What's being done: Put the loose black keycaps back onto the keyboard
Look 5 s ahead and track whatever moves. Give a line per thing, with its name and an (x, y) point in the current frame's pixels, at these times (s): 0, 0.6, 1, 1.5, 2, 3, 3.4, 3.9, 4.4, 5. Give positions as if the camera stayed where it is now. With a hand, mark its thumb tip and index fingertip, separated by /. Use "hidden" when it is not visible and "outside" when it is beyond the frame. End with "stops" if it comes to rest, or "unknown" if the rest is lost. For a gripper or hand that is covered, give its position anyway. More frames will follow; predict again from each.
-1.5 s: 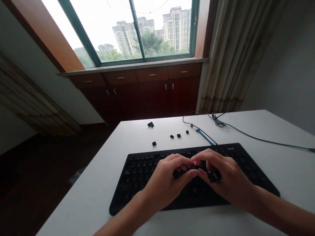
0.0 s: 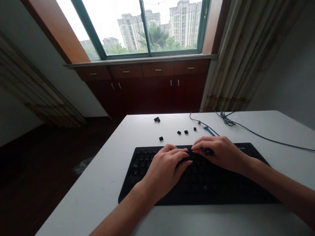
black screwdriver-like tool: (208, 151) (212, 155) (223, 172) (225, 174) (223, 170) (205, 148) (176, 152) (177, 154) (176, 151) (172, 131)
black keycap: (190, 151) (192, 154) (196, 161) (200, 161) (199, 160) (186, 145) (160, 152) (159, 151) stops
left hand: (191, 163)/(193, 158) (192, 160)/(192, 152) (200, 170)/(196, 161) (202, 167)/(211, 157) (199, 163)/(205, 152) (152, 145)/(154, 146) (152, 150)/(155, 152) stops
right hand: (199, 151)/(193, 151) (202, 154)/(194, 151) (206, 168)/(196, 158) (205, 170)/(200, 160) (205, 167)/(201, 158) (191, 150)/(187, 145) (166, 154)/(164, 153) (167, 155)/(164, 154) (167, 154)/(165, 156) (155, 130)/(170, 146)

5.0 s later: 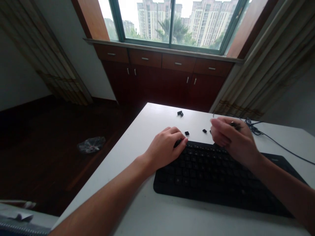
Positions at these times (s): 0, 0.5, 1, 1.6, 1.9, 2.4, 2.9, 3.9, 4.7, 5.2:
black screwdriver-like tool: (235, 125) (233, 120) (234, 131) (245, 148) (245, 149) (247, 150) (244, 150) outside (302, 178) (305, 172)
black keycap: (187, 133) (187, 133) (194, 132) (207, 130) (215, 138) (217, 139) (218, 139) (289, 166) (265, 164) (268, 158)
left hand: (187, 140)/(185, 144) (184, 134)/(185, 137) (193, 133)/(189, 129) (208, 124)/(212, 128) (216, 132)/(219, 136) (218, 138)/(220, 135) (215, 139)/(218, 133) (184, 127)/(179, 123) (179, 124)/(176, 123) (178, 123)/(177, 123)
right hand: (211, 121)/(225, 140) (210, 110)/(220, 132) (223, 130)/(220, 128) (225, 143)/(221, 130) (224, 144)/(223, 136) (225, 146)/(223, 136) (229, 144)/(222, 135) (302, 174)/(294, 166) (274, 173)/(269, 165) (280, 168)/(273, 157)

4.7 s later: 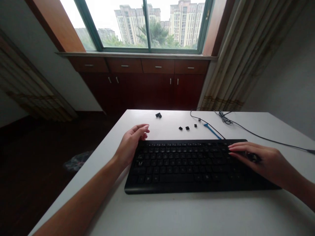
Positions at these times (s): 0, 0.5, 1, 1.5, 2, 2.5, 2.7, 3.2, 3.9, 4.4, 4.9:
black screwdriver-like tool: (253, 157) (256, 151) (251, 151) (251, 153) (250, 156) (254, 159) (252, 157) (245, 150) (211, 130) (206, 122) (204, 120)
black keycap: (229, 150) (232, 144) (228, 145) (228, 145) (228, 146) (229, 147) (230, 147) (224, 142) (201, 133) stops
wide black keycap: (158, 115) (158, 115) (158, 115) (158, 115) (158, 115) (158, 115) (158, 115) (158, 115) (158, 115) (159, 117) (154, 128)
black keycap: (160, 117) (160, 117) (160, 117) (160, 117) (160, 117) (160, 117) (160, 117) (160, 117) (160, 117) (162, 118) (174, 126)
left hand: (148, 127)/(148, 126) (146, 127)/(148, 127) (138, 122)/(146, 127) (135, 121)/(145, 126) (135, 122)/(145, 127) (132, 123)/(145, 127) (132, 123)/(145, 127) (144, 122)/(150, 126) (160, 119)/(159, 110) (163, 119)/(164, 117) (154, 133)/(156, 128)
right hand: (235, 156)/(231, 150) (240, 151)/(235, 142) (235, 153)/(231, 143) (235, 152)/(230, 143) (234, 154)/(230, 145) (237, 155)/(233, 146) (237, 154)/(233, 145) (230, 149)/(225, 141) (202, 134)/(201, 129) (202, 123)/(197, 118) (200, 123)/(198, 122)

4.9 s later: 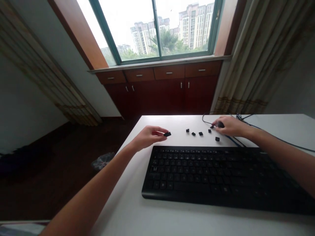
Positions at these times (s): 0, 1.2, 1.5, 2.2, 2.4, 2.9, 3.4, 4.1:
black screwdriver-like tool: (220, 125) (168, 176) (167, 179) (151, 150) (147, 154) (154, 154) (223, 130) (221, 131)
wide black keycap: (167, 134) (142, 170) (141, 171) (124, 170) hidden hidden hidden hidden
left hand: (167, 138)/(169, 133) (141, 174)/(151, 166) (140, 177)/(150, 171) (134, 166)/(139, 160) (135, 166)/(139, 161) (138, 166)/(141, 159) (177, 134)/(179, 130) (188, 131)/(189, 132)
right hand: (215, 128)/(213, 126) (159, 173)/(153, 173) (160, 175)/(153, 175) (127, 145)/(145, 168) (128, 152)/(143, 170) (133, 153)/(147, 169) (217, 130)/(211, 127) (216, 131)/(214, 130)

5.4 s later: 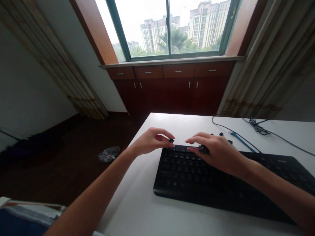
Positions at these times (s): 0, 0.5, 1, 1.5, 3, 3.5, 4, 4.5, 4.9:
black screwdriver-like tool: (204, 149) (175, 148) (177, 162) (178, 160) (178, 159) (177, 157) (176, 152) (161, 138) (217, 127)
black keycap: (171, 140) (163, 144) (166, 149) (166, 149) (165, 150) (164, 150) (159, 152) hidden hidden
left hand: (174, 146)/(174, 139) (162, 146)/(164, 139) (163, 142)/(165, 143) (164, 144)/(166, 146) (163, 143)/(165, 145) (163, 143)/(165, 145) (162, 141)/(164, 143) (145, 130)/(151, 130) (159, 136)/(158, 134)
right hand: (193, 150)/(186, 145) (166, 149)/(162, 144) (171, 159)/(166, 158) (174, 159)/(166, 157) (171, 158)/(165, 158) (171, 157)/(166, 158) (162, 151)/(167, 156) (144, 133)/(158, 150) (202, 127)/(206, 133)

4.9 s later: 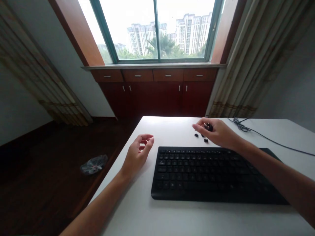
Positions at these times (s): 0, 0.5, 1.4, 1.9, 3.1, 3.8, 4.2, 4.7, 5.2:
black screwdriver-like tool: (208, 127) (221, 131) (265, 134) (262, 137) (243, 149) (240, 152) (241, 151) stops
black keycap: (203, 136) (203, 136) (200, 134) (197, 126) (202, 137) (206, 139) stops
black keycap: (210, 134) (212, 133) (243, 131) (237, 134) (227, 147) (222, 150) stops
left hand: (153, 139)/(153, 137) (200, 136)/(203, 130) (203, 136)/(205, 136) (196, 127)/(198, 125) (200, 139)/(204, 136) (204, 140)/(208, 137) stops
right hand: (195, 128)/(199, 133) (216, 135)/(211, 134) (247, 128)/(236, 130) (244, 134)/(233, 136) (230, 150)/(227, 147) (230, 152)/(224, 154) (230, 152)/(225, 153) (229, 152)/(224, 152) (228, 152)/(225, 153)

